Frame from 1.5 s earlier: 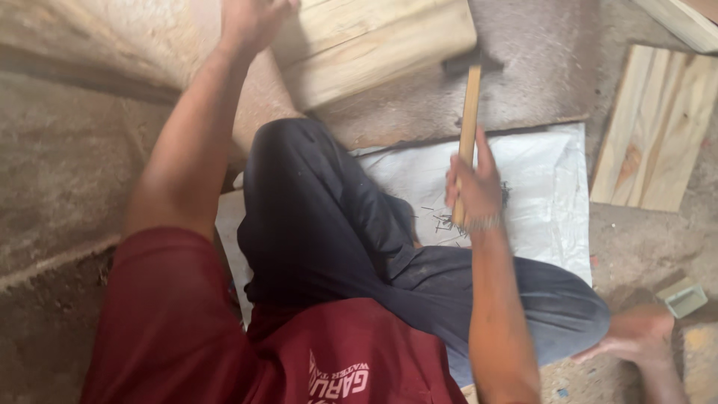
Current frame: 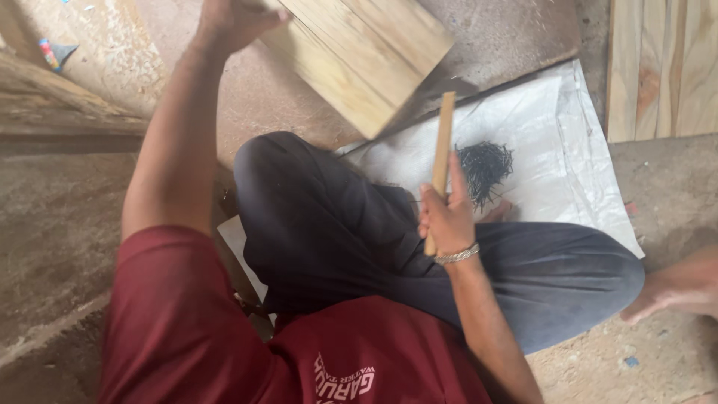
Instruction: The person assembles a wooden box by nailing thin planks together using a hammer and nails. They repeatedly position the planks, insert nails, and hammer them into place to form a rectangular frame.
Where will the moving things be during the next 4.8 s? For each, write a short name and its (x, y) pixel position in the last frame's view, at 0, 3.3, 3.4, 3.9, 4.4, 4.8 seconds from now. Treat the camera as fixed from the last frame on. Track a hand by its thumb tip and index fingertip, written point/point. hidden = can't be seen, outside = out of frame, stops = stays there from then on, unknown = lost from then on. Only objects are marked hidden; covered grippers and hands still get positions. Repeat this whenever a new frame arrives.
wooden-handled hammer: (443, 146) (464, 60) (422, 51) (395, 61) (367, 66) (376, 65)
wooden plank box: (353, 50) (319, 42) (318, 40) (314, 48) (309, 39) (298, 39)
left hand: (284, 18)/(261, 5) (310, 68)/outside (310, 68)/outside (313, 69)/outside (307, 69)/outside (230, 71)/(192, 3)
right hand: (422, 188)/(452, 153) (445, 164)/(482, 124) (427, 156)/(447, 114) (417, 154)/(417, 112) (398, 154)/(396, 106) (400, 153)/(407, 106)

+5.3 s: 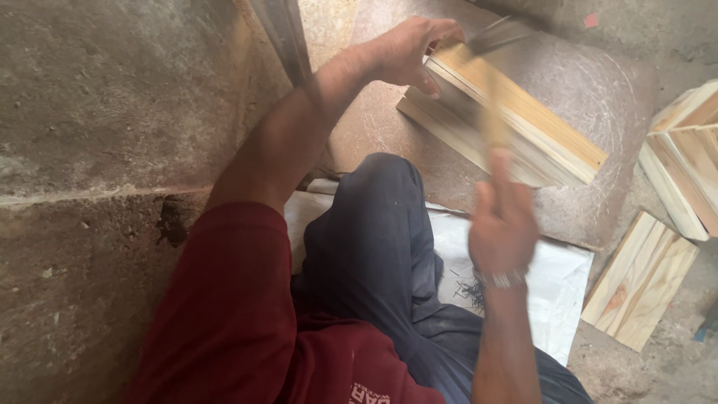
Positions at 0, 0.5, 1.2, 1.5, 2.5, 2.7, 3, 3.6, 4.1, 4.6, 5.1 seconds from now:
wooden-handled hammer: (495, 103) (540, 214) (626, 222) (634, 225) (576, 240) (601, 250) (661, 255) outside (716, 158) outside outside
wooden plank box: (503, 118) (520, 118) (508, 100) (510, 98) (543, 99) (627, 144) (529, 122) (557, 153) (583, 161) (577, 151) (575, 147)
left hand: (430, 92)/(457, 40) (443, 94)/(481, 28) (538, 167)/(580, 114) (540, 165)/(582, 111) (551, 155)/(587, 95) (587, 150)/(634, 65) (501, 142)/(511, 87) (507, 158)/(515, 91) (562, 194)/(658, 87) (609, 199)/(644, 119) (609, 195)/(636, 120)
right hand: (487, 184)/(512, 146) (509, 277)/(541, 257) (581, 284)/(622, 265) (588, 285)/(631, 264) (539, 267)/(559, 255) (554, 277)/(582, 267) (582, 297)/(628, 290) (609, 194)/(682, 178) (611, 191)/(682, 182) (659, 229)/(692, 232) (653, 340)/outside

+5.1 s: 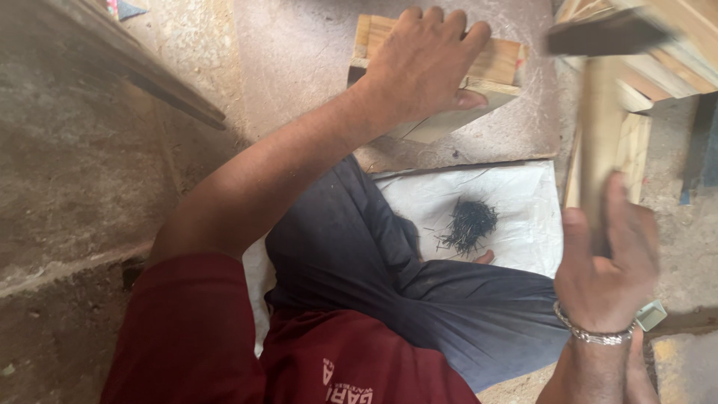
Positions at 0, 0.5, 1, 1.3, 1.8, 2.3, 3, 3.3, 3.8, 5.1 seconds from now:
wooden-handled hammer: (601, 118) (551, 134) (565, 133) (597, 126) (565, 145) (615, 122) (654, 124) (640, 127) (560, 148) (541, 196)
wooden plank box: (435, 79) (430, 81) (431, 80) (433, 79) (433, 84) (432, 83) (435, 76) (432, 83) (433, 82) (414, 60)
left hand: (482, 107)/(468, 33) (479, 108)/(470, 34) (475, 111)/(469, 36) (478, 111)/(470, 36) (475, 115)/(469, 38) (473, 114)/(468, 40) (475, 112)/(474, 37) (475, 111)/(471, 39) (470, 112)/(473, 35) outside
right hand: (566, 215)/(608, 176) (543, 213)/(577, 177) (565, 217)/(599, 184) (576, 224)/(601, 192) (567, 224)/(601, 182) (571, 219)/(612, 182) (587, 224)/(629, 187) (588, 227)/(624, 191) (567, 220)/(604, 178) (517, 237)/(544, 216)

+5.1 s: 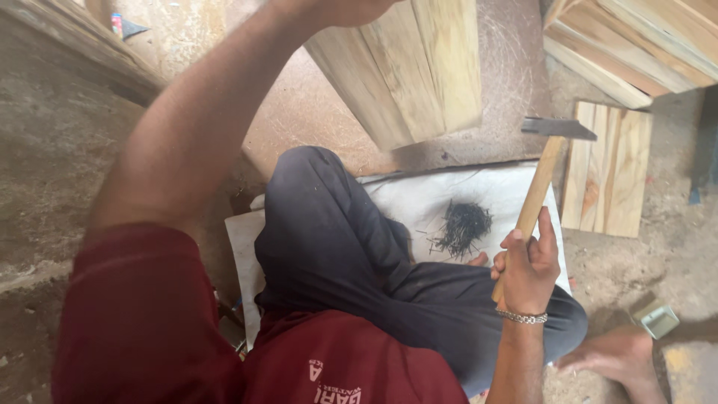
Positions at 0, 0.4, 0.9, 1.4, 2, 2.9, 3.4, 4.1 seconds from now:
wooden-handled hammer: (540, 187) (519, 144) (499, 137) (483, 141) (460, 154) (485, 166) (486, 145) (486, 145)
wooden plank box: (404, 62) (370, 79) (361, 78) (364, 77) (353, 64) (349, 86) stops
small dark nail: hidden hidden hidden hidden hidden hidden (402, 107) (420, 61)
left hand: outside/(398, 0) (408, 103)/(406, 76) (412, 123)/(412, 95) (413, 112)/(414, 79) (415, 110)/(422, 57) (445, 251)/(438, 246) (401, 106)/(401, 107) (415, 65)/(416, 59)
right hand: (516, 230)/(545, 208) (502, 185)/(517, 166) (484, 170)/(489, 157) (468, 177)/(477, 165) (445, 186)/(454, 169) (461, 196)/(482, 182) (454, 159)/(465, 151) (419, 76)/(418, 55)

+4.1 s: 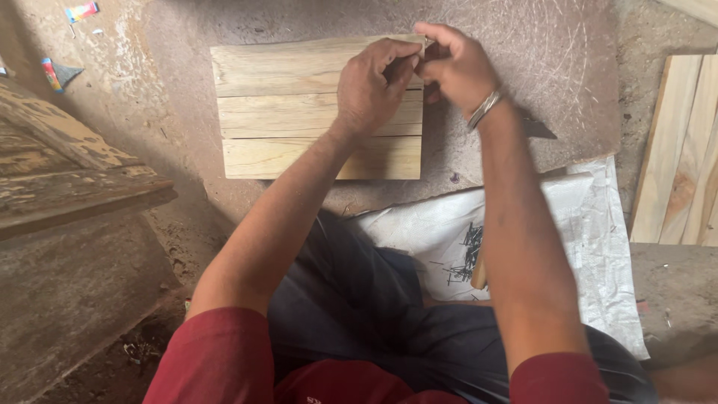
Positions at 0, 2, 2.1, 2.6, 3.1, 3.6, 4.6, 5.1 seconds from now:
wooden-handled hammer: (505, 185) (505, 185) (505, 185) (505, 185) (505, 185) (506, 199) (455, 119) (451, 125)
wooden plank box: (320, 110) (336, 117) (337, 117) (313, 114) stops
small dark nail: (421, 53) hidden hidden (424, 65) (421, 62) (426, 68) (422, 70) hidden
right hand: (423, 70)/(420, 30) (413, 184)/(431, 164) (413, 186)/(431, 164) (437, 115)/(441, 96) (455, 136)/(478, 110) (481, 230)/(482, 211) (447, 195)/(478, 144) (459, 193)/(488, 155)

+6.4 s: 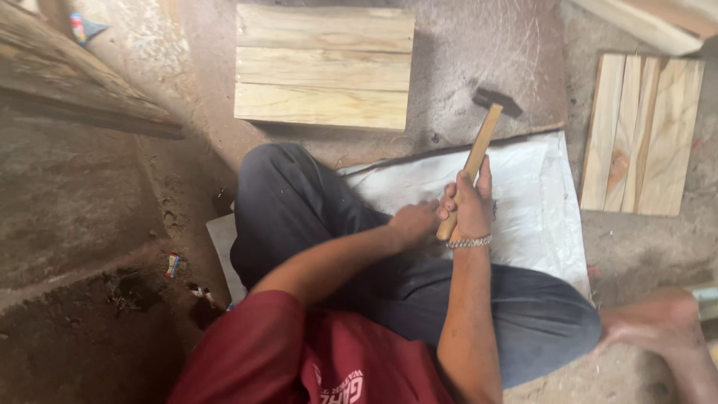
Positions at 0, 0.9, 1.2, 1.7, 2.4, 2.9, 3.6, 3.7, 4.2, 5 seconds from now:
wooden-handled hammer: (479, 148) (485, 134) (481, 144) (485, 138) (442, 103) (428, 104) (453, 91) (521, 85) (467, 125) (483, 158)
small dark nail: hidden (405, 117) (404, 59) (409, 60) (410, 75) (409, 78) hidden hidden hidden hidden
left hand: (433, 238)/(440, 212) (398, 129)/(402, 125) (401, 64)/(402, 57) (405, 66)/(406, 61) (407, 85)/(396, 33) (409, 84)/(386, 29) (399, 78)/(389, 35) (400, 75)/(390, 36) (397, 70)/(389, 39) (443, 246)/(441, 232)
right hand: (463, 173)/(483, 154) (467, 164)/(490, 144) (462, 168)/(483, 153) (463, 167)/(486, 153) (430, 165)/(454, 131) (424, 161)/(445, 126) (451, 162)/(464, 122) (474, 163)/(501, 120) (439, 179)/(469, 155) (461, 184)/(489, 163)

